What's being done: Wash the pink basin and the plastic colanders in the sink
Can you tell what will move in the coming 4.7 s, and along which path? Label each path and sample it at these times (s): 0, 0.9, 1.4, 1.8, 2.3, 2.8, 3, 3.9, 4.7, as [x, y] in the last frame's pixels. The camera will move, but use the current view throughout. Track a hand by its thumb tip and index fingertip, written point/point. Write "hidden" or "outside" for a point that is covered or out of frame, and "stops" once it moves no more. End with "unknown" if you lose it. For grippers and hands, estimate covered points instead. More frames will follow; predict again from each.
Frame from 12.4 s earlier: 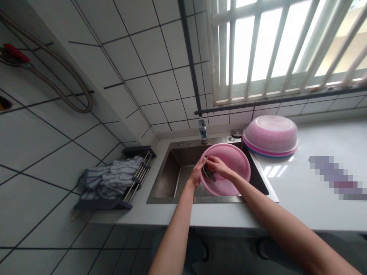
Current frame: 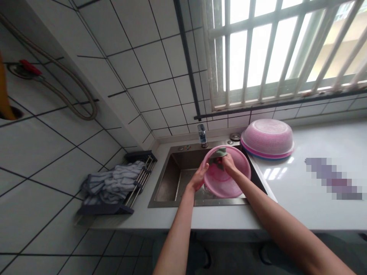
green dishcloth: [217, 157] [209, 172] [207, 176] [206, 179] [208, 173] [211, 167] [215, 162] [211, 168] [213, 162]
right hand: [219, 155]/[218, 158] [210, 170]/[209, 172] unknown

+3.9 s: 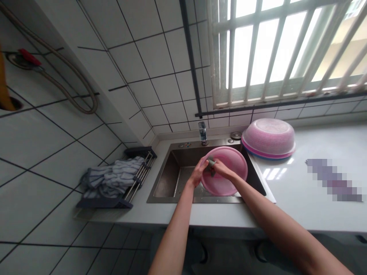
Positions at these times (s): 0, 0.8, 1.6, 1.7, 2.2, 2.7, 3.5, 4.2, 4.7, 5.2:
pink plastic basin: [224, 171] [224, 169] [223, 167] [219, 164] [224, 170] stops

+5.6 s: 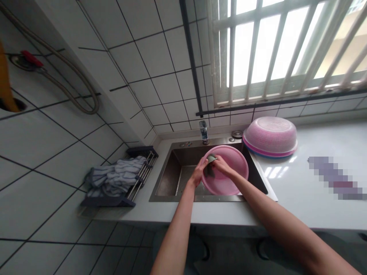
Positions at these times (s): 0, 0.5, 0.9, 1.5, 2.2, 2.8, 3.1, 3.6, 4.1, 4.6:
pink plastic basin: [225, 170] [219, 163] [227, 167] [225, 170] [226, 167] [229, 167] [221, 167] [224, 171] stops
green dishcloth: [210, 164] [209, 169] [217, 157] [210, 167] [215, 157] [218, 158] [207, 172] [208, 169] [210, 165] [214, 161]
right hand: [210, 162]/[212, 163] [210, 169]/[209, 169] [219, 153]/[220, 155] [209, 164]/[210, 165] [215, 154]/[217, 157] [219, 152]/[220, 155] [208, 167]/[208, 167] [209, 165]/[209, 166] [211, 162]/[211, 163] [214, 158]/[214, 159]

